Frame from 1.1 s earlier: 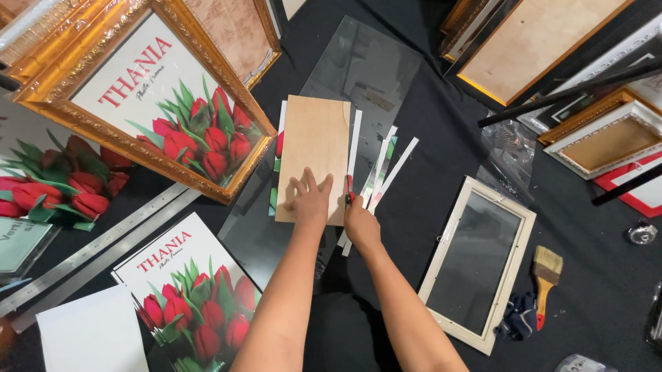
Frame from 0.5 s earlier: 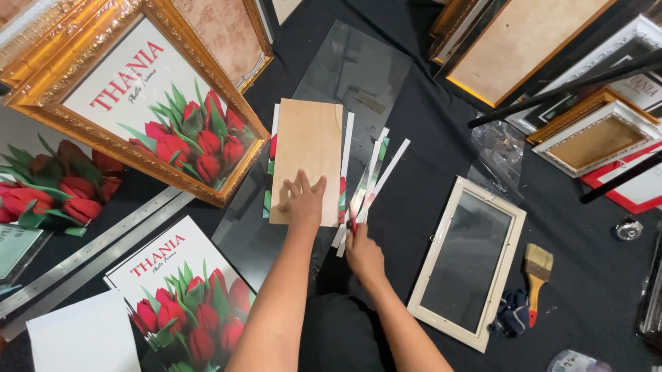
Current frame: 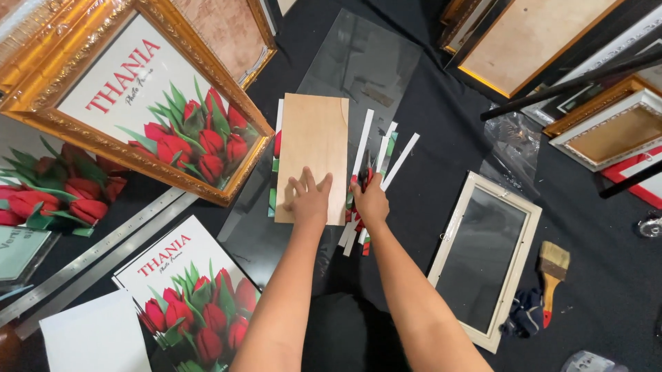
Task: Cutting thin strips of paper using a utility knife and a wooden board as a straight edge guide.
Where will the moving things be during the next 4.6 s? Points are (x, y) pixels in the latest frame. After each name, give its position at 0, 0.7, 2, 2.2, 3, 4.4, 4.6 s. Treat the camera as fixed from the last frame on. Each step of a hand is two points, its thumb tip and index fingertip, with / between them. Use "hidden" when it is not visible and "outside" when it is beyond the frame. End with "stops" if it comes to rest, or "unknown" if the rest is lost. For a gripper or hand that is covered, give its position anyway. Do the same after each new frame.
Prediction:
red utility knife: (368, 176) (353, 202) (351, 237) (358, 223) (351, 239) (354, 232) (350, 222)
thin printed paper strip: (358, 167) (374, 176) stops
right hand: (353, 182)/(370, 182) (351, 217)/(356, 212) (356, 255)/(358, 255) (357, 238)/(360, 239) (354, 255)/(359, 255) (352, 248)/(358, 247) (349, 238)/(355, 239)

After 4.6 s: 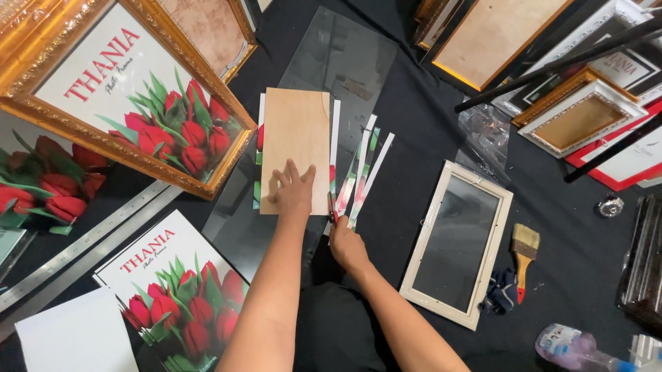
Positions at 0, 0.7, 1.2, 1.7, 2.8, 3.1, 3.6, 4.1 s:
red utility knife: (334, 213) (354, 184) (347, 180) (334, 224) (363, 203) (330, 191) (315, 194) (313, 193)
thin printed paper strip: (333, 156) (333, 156) (351, 165) stops
left hand: (298, 210)/(311, 168) (299, 212)/(310, 169) (299, 213)/(311, 171) (300, 212)/(311, 170) (300, 212)/(310, 171) (305, 216)/(311, 172) (257, 200)/(246, 196) (256, 197)/(250, 199)
right hand: (334, 229)/(340, 230) (340, 193)/(354, 192) (335, 194)/(349, 192) (332, 239)/(337, 240) (362, 223)/(367, 217) (321, 208)/(333, 198) (307, 210)/(330, 201) (307, 211)/(331, 202)

